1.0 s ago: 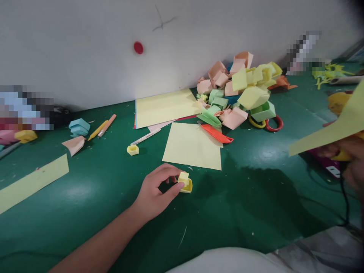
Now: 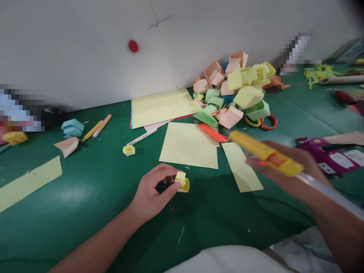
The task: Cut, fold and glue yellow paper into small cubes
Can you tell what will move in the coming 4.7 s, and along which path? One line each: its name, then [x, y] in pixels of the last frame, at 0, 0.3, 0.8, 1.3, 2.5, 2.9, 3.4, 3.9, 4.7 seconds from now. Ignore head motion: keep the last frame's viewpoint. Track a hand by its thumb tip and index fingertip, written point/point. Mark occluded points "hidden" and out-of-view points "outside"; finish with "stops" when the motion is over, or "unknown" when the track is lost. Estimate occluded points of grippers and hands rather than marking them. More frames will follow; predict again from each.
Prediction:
yellow hot glue gun: [266, 154] [230, 187] [227, 198] [224, 195] [218, 190] [227, 180] [279, 149] [279, 144] [278, 136]
right hand: [251, 162]/[252, 157] [222, 203]/[222, 189] [220, 213]/[219, 200] [217, 207]/[217, 197] [212, 200]/[215, 194] [224, 187]/[224, 182] [280, 165]/[281, 152] unknown

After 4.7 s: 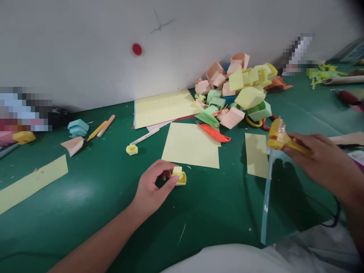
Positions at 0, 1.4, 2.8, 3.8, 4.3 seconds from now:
yellow hot glue gun: [278, 136] [263, 148] [263, 147] [284, 143] hidden
short yellow paper strip: [257, 155] [257, 155] [265, 155] [285, 156] hidden
right hand: [286, 148]/[287, 137] [272, 156]/[270, 147] [275, 155]/[263, 146] [292, 151]/[286, 144] unknown

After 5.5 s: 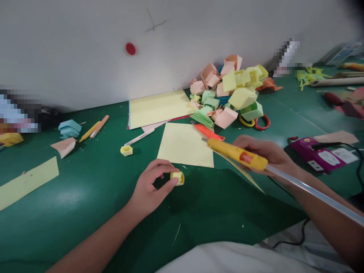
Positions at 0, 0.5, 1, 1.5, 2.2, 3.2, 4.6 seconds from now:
yellow hot glue gun: [237, 154] [223, 192] [216, 169] [250, 197] hidden [234, 191] [305, 135]
short yellow paper strip: [242, 171] [209, 177] [244, 146] stops
right hand: [248, 167]/[236, 156] [234, 198]/[226, 194] [232, 178]/[219, 172] [262, 202]/[251, 198] unknown

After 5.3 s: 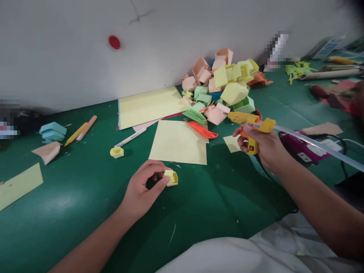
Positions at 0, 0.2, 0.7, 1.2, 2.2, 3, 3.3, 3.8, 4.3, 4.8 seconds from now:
yellow hot glue gun: [250, 124] [246, 126] [238, 129] [256, 133] [253, 137] stops
right hand: [242, 127]/[242, 130] [236, 133]/[235, 137] [225, 138]/[231, 137] [254, 142]/[257, 137] [256, 155]/[255, 157] [256, 174]/[252, 166] [254, 171]/[255, 173] [288, 200]/[301, 210] unknown

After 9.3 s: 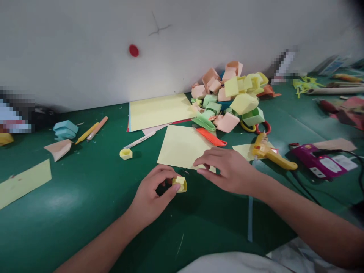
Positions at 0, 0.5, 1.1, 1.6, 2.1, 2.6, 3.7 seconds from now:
yellow paper cube with flap: [180, 184] [178, 185] [180, 185] [180, 187] [183, 190] [181, 189] [190, 195]
left hand: [177, 183]/[181, 180] [176, 185]/[181, 179] [180, 184]/[185, 180] [178, 184]/[181, 178] [175, 188]/[178, 187] [174, 183]/[175, 185] [131, 162]/[127, 157]
right hand: [202, 168]/[195, 167] [188, 189]/[184, 182] [183, 185]/[181, 184] [180, 183]/[179, 183] [181, 189]/[186, 188] [180, 188]/[183, 186] [185, 186]/[191, 192]

